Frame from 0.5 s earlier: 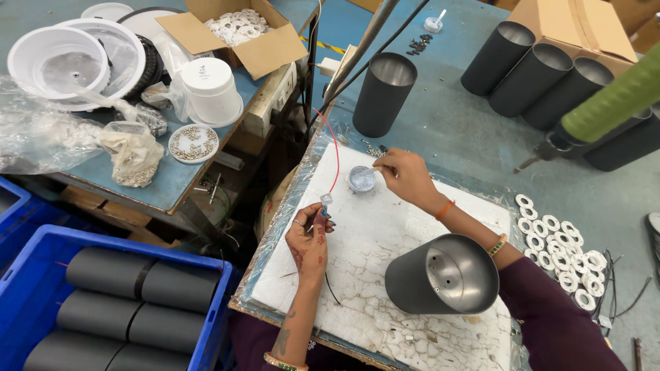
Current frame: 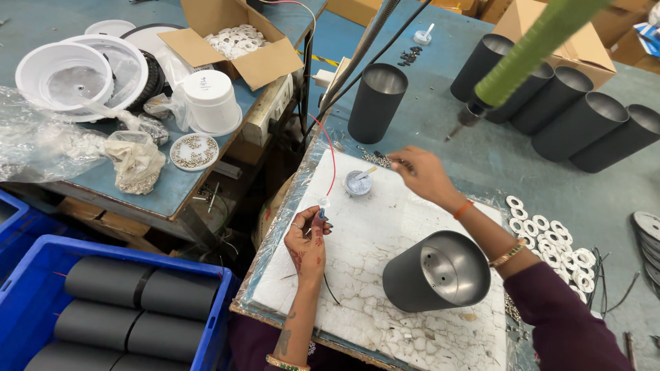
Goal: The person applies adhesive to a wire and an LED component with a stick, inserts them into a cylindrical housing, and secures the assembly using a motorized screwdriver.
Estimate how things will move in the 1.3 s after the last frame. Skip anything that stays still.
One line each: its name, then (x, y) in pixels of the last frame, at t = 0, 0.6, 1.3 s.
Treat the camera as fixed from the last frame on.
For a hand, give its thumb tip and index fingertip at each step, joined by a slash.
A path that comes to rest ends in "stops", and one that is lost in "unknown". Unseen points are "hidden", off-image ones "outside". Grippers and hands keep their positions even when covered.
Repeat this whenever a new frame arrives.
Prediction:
LED chip with red and black wires: (324, 203) (327, 207) (435, 251)
left hand: (320, 214)/(321, 208) (325, 219)/(326, 212) (403, 262)/(414, 253)
right hand: (394, 165)/(389, 157) (477, 186)/(469, 178) (519, 244)/(507, 225)

